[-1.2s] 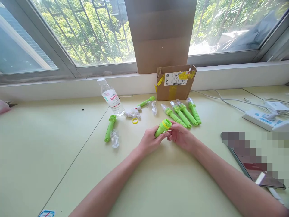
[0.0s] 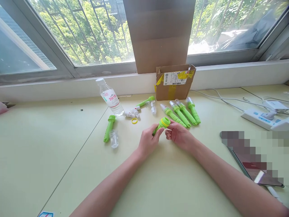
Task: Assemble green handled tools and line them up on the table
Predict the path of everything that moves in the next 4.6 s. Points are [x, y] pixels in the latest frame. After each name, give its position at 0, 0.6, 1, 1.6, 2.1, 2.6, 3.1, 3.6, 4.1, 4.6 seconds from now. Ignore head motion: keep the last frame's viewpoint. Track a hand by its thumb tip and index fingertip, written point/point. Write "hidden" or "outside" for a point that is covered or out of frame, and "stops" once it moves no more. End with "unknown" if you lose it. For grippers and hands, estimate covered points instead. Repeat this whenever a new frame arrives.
left hand: [163, 129]/[162, 133] [162, 128]/[161, 136] [161, 127]/[163, 137] [165, 129]/[162, 130] [162, 128]/[157, 136] [162, 128]/[161, 136] [163, 128]/[157, 135] [163, 128]/[156, 137] [164, 129]/[163, 138] [163, 130]/[163, 129]

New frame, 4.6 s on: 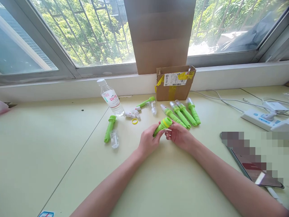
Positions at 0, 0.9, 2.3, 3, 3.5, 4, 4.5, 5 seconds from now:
left hand: [163, 130]/[163, 130] [164, 131]/[162, 137] [159, 125]/[160, 137] [163, 131]/[160, 128] [165, 131]/[163, 128] [163, 128]/[163, 133] [166, 131]/[163, 135] [165, 131]/[161, 139]

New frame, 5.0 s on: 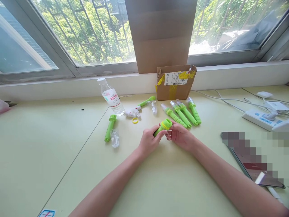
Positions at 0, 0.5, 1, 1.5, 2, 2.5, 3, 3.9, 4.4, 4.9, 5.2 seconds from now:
green handle with yellow ring: [163, 127] [164, 127] [163, 130] [159, 136] [158, 137] [164, 126] [162, 126] [163, 126] [163, 127] [159, 136] [158, 137]
left hand: [165, 130]/[161, 138] [162, 129]/[162, 138] [161, 128]/[163, 140] [160, 125]/[165, 142] [159, 124]/[165, 146] [166, 131]/[161, 130] [166, 132]/[162, 133] [163, 131]/[159, 136] [163, 129]/[164, 138] [161, 126]/[166, 141] [159, 126]/[165, 144]

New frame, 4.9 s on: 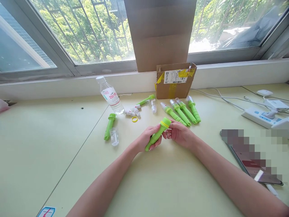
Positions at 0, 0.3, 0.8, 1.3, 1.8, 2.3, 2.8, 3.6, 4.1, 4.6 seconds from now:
green handle with yellow ring: [158, 134] [157, 135] [159, 136] [159, 132] [158, 132] [159, 131] [152, 122] [161, 121] stops
white nozzle insert: [136, 113] [136, 113] [136, 113] [136, 113] [136, 113] [136, 113] [136, 113] [136, 113] [138, 117] [143, 117]
left hand: [160, 124]/[166, 140] [159, 125]/[164, 142] [160, 126]/[166, 141] [158, 121]/[168, 134] [158, 121]/[168, 134] [158, 120]/[167, 133] [153, 119]/[155, 118] [152, 123]/[149, 116] [150, 123]/[148, 117] [147, 118]/[148, 119]
right hand: [168, 125]/[165, 126] [167, 127]/[165, 126] [166, 124]/[162, 127] [167, 120]/[163, 126] [167, 120]/[163, 125] [167, 119]/[164, 125] [156, 135]/[154, 123] [162, 131]/[164, 132] stops

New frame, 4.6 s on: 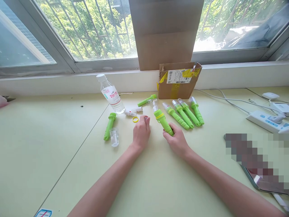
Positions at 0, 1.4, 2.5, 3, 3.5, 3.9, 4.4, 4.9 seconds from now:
green handle with yellow ring: [164, 122] [159, 128] [162, 127] [163, 127] [163, 126] [170, 121] stops
white nozzle insert: [145, 118] [144, 117] [150, 114] [151, 115] [153, 114] [164, 105] stops
clear plastic cap: [155, 105] [155, 105] [155, 105] [155, 105] [155, 105] [155, 105] [155, 105] [151, 111]
left hand: [149, 119]/[149, 120] [146, 113]/[146, 115] [153, 117]/[157, 117] [156, 119]/[159, 120] [158, 121]/[163, 121] [159, 125]/[157, 118] [158, 118]/[158, 116] [156, 118]/[158, 113]
right hand: [165, 134]/[165, 134] [162, 136]/[160, 129] [161, 134]/[165, 136] [161, 134]/[166, 137] [162, 132]/[164, 136] [165, 128]/[169, 133] stops

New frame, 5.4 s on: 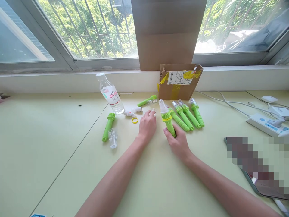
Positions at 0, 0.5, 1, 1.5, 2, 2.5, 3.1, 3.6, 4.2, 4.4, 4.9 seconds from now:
green handle with yellow ring: [169, 124] [164, 126] [164, 128] [162, 127] [163, 126] [163, 126] [163, 125] [165, 125] [164, 127] [164, 127] [162, 128]
white nozzle insert: [162, 106] [155, 110] [152, 115] [148, 118] [148, 115] [149, 115] [149, 115] [151, 113] [151, 116] [150, 116] [149, 118]
clear plastic cap: [152, 112] [140, 102] [149, 112] [147, 118] [147, 114] [148, 114] [149, 114] [150, 112] [150, 116] stops
left hand: [154, 118]/[156, 114] [131, 92]/[134, 100] [156, 107]/[153, 106] [152, 112]/[149, 113] [152, 112]/[148, 109] [153, 112]/[148, 111] [153, 113]/[149, 110] [154, 113]/[152, 114] [155, 114]/[154, 115] [154, 114]/[151, 113] [152, 112]/[148, 111]
right hand: [165, 130]/[169, 135] [162, 133]/[164, 135] [163, 134]/[165, 130] [166, 132]/[166, 126] [165, 132]/[166, 124] [165, 131]/[166, 128] [166, 131]/[166, 127] [167, 130]/[166, 125] [165, 131]/[163, 131] [167, 131]/[163, 126] [163, 132]/[161, 130]

